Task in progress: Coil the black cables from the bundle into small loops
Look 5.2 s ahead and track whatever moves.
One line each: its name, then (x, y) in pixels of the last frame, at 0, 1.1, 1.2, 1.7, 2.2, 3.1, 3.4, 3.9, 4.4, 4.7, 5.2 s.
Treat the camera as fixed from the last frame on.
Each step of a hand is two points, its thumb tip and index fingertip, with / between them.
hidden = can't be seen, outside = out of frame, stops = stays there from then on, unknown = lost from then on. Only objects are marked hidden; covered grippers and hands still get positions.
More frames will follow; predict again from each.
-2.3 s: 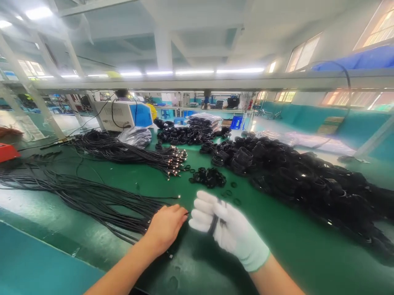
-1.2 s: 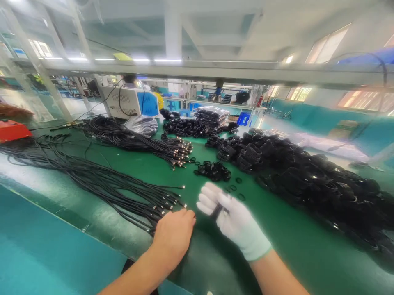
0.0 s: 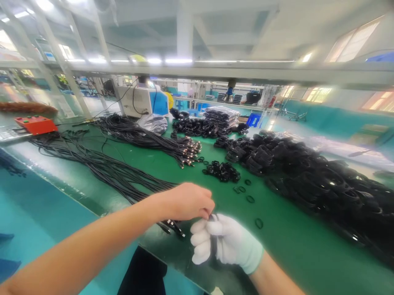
black cable: (214, 239) (211, 223) (212, 226) (214, 233) (215, 239) (214, 231) (211, 223) (210, 224) (213, 216) (215, 216) (220, 223)
left hand: (209, 215)/(204, 221) (209, 223)/(207, 217) (208, 225)/(207, 221) (206, 225)/(215, 224) (207, 230)/(221, 224) (207, 219)/(221, 220) (203, 211)/(216, 214) (206, 208)/(208, 208) (211, 231)/(207, 228) (203, 215)/(205, 209) (209, 210)/(216, 211)
right hand: (211, 226)/(201, 230) (209, 237)/(199, 251) (210, 243)/(202, 258) (211, 255)/(207, 276) (211, 265)/(205, 280) (219, 233)/(207, 202) (198, 246)/(194, 213) (205, 221)/(194, 216) (208, 207)/(201, 211) (210, 216)/(201, 212) (212, 230)/(206, 222)

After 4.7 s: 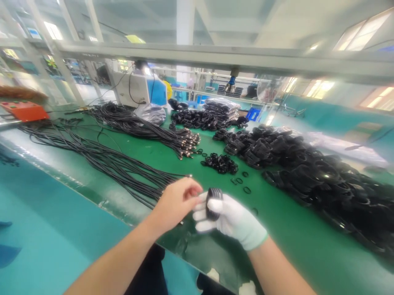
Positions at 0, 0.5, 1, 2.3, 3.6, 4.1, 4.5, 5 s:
black cable: (214, 204) (218, 211) (291, 185) hidden (230, 195) (218, 198) (216, 190) (213, 195)
small black band: (254, 211) (254, 211) (262, 208) hidden hidden hidden hidden hidden
left hand: (202, 203)/(204, 197) (207, 199)/(215, 200) (257, 215)/(260, 215) (211, 215)/(217, 198) (223, 182)/(228, 173) (221, 187)/(225, 182) (219, 196)/(216, 197) (204, 191)/(216, 187)
right hand: (209, 203)/(200, 200) (211, 217)/(205, 210) (294, 174)/(284, 169) unknown

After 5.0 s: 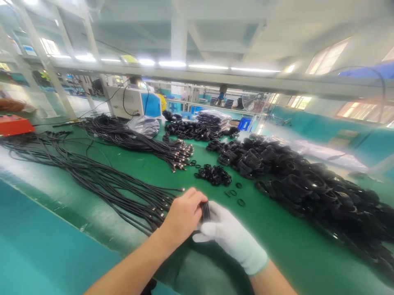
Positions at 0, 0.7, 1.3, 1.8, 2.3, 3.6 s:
black cable: (204, 212) (215, 207) (261, 204) (261, 199) (257, 191) hidden
left hand: (195, 208)/(208, 203) (199, 192)/(204, 192) (202, 202)/(202, 203) (203, 204)/(204, 206) (202, 207)/(204, 211) (203, 220)/(206, 218)
right hand: (203, 228)/(197, 205) (220, 202)/(207, 197) (280, 203)/(277, 196) (258, 202)/(256, 192) (256, 197)/(255, 180) (229, 146)/(227, 141)

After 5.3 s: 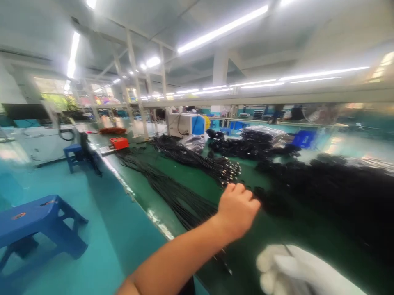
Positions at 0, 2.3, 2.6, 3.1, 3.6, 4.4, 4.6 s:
black cable: (288, 256) (344, 264) (306, 259) (305, 279) (306, 264) (298, 263) (292, 257)

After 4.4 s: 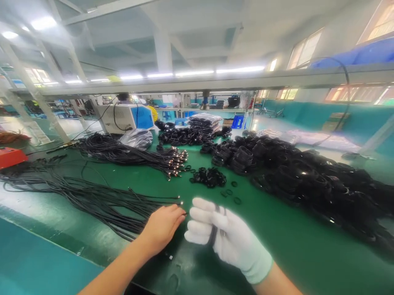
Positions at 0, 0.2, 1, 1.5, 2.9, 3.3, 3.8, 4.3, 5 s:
black cable: (214, 229) (212, 226) (205, 234) (208, 222) (194, 241) (198, 249) (200, 261) (195, 243) (196, 240)
left hand: (184, 218)/(185, 226) (192, 242)/(191, 250) (181, 217)/(185, 223) (195, 236)/(191, 246) (193, 241)/(190, 235) (190, 242)/(198, 240) (196, 241)/(209, 241) (188, 228)/(201, 232) (187, 228)/(193, 218)
right hand: (213, 215)/(203, 208) (210, 207)/(202, 199) (207, 216)/(197, 208) (202, 211)/(197, 203) (189, 258)/(177, 277) (195, 277)/outside (198, 251)/(181, 289) (186, 261)/(180, 220) (185, 239)/(178, 235)

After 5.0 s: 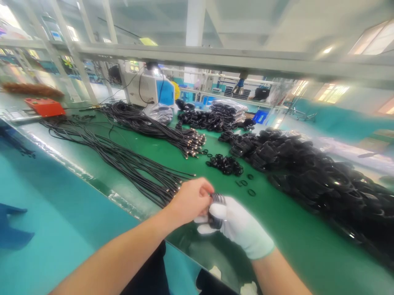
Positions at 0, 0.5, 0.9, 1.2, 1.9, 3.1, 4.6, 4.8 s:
black cable: (216, 211) (217, 212) (225, 205) (239, 200) (231, 190) (217, 201) (225, 195) (226, 195)
small black band: (239, 184) (239, 184) (239, 184) (239, 184) (214, 198) hidden (225, 194) hidden
left hand: (207, 200)/(213, 194) (206, 199)/(213, 202) (214, 194)/(219, 194) (238, 175)/(241, 176) (221, 197)/(217, 199) (219, 223)/(224, 199) (219, 182)/(229, 179) (219, 189)/(227, 179)
right hand: (210, 207)/(200, 203) (209, 210)/(204, 212) (218, 207)/(214, 205) (234, 201)/(221, 192) (219, 189)/(223, 186) (210, 215)/(210, 190) (233, 180)/(214, 189) (228, 182)/(216, 195)

